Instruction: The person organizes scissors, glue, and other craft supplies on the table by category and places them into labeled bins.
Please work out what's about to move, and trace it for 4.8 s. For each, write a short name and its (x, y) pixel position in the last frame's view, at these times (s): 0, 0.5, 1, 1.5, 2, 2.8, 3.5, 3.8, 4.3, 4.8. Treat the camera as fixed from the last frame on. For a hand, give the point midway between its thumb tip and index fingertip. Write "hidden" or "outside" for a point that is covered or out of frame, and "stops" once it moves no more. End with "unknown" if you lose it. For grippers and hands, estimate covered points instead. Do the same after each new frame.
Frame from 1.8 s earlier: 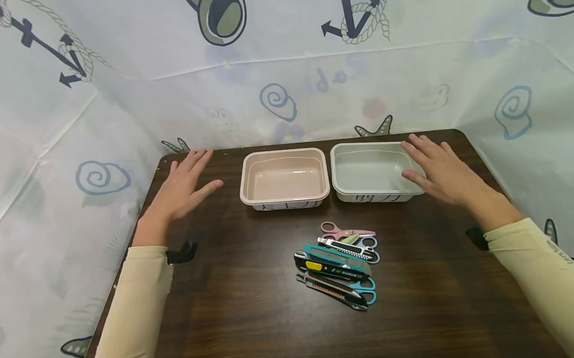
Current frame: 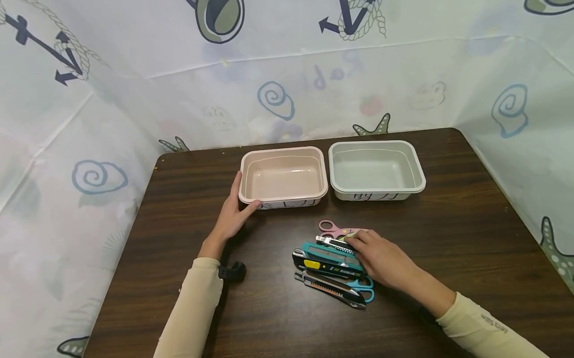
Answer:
white and black utility knife: (343, 246) (347, 249) (340, 223) (321, 196) (313, 190) (305, 193) (303, 195) stops
right hand: (342, 246) (345, 248) (342, 223) (323, 196) (313, 188) (296, 192) (296, 195) (294, 194) (310, 230) (335, 270)

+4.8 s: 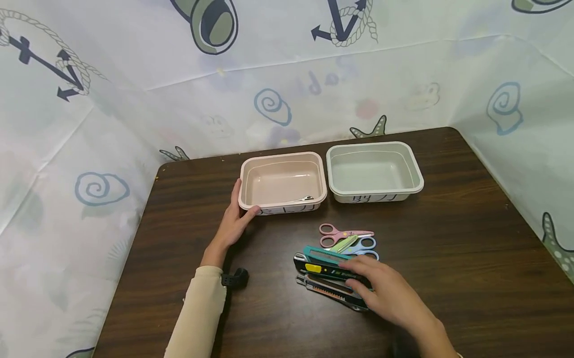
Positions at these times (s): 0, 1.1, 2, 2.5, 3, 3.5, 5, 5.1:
black and orange utility knife: (332, 292) (332, 292) (339, 295) (340, 293) (339, 266) (327, 221) (293, 195) (293, 196)
right hand: (335, 273) (328, 291) (338, 297) (340, 291) (343, 265) (330, 220) (289, 189) (290, 190)

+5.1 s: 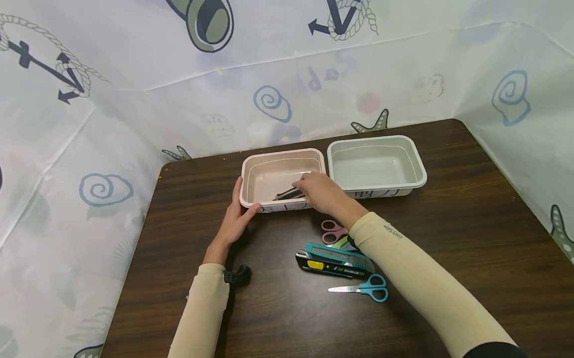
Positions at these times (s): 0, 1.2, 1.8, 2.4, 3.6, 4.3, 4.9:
right hand: (290, 187) (291, 189) (292, 196) (314, 249) (318, 262) (327, 265) (325, 270)

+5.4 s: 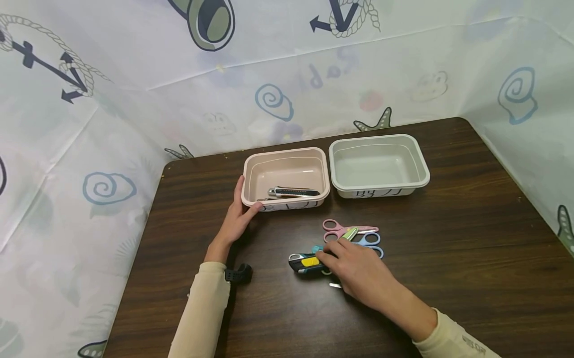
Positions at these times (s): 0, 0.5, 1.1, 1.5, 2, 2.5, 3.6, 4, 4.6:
black and yellow utility knife: (324, 264) (316, 236) (306, 210) (303, 201) (296, 194) (291, 197) (294, 193) stops
right hand: (319, 259) (308, 236) (299, 209) (298, 198) (291, 197) (285, 199) (288, 204) (287, 203) (290, 207)

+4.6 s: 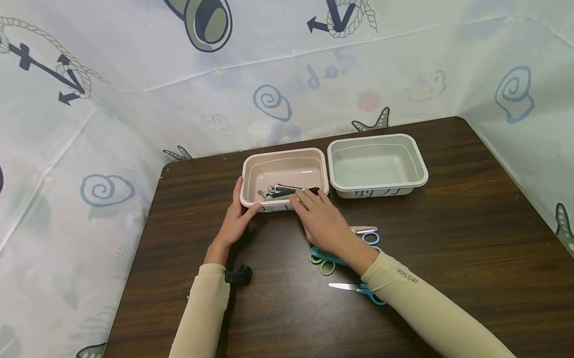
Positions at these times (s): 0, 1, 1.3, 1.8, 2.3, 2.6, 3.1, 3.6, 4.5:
teal utility knife: (339, 259) (339, 259) (343, 259) (344, 261) (343, 262) (343, 262) (339, 257) (331, 238) (303, 192)
right hand: (289, 208) (340, 255) (340, 261) (342, 262) (342, 262) (343, 262) (339, 256) (332, 237) (303, 191)

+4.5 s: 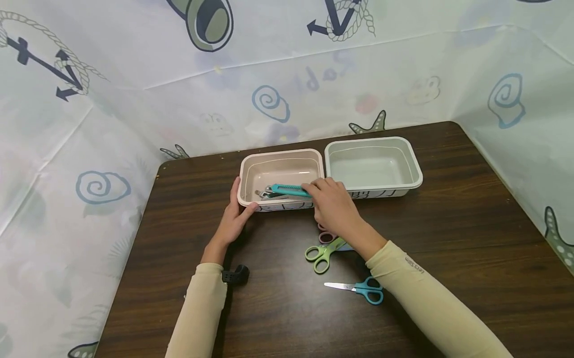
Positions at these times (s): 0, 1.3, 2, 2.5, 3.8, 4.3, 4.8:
teal utility knife: (300, 192) (290, 189) (282, 187) stops
right hand: (301, 191) (288, 185) (309, 182) (323, 220) (346, 293) stops

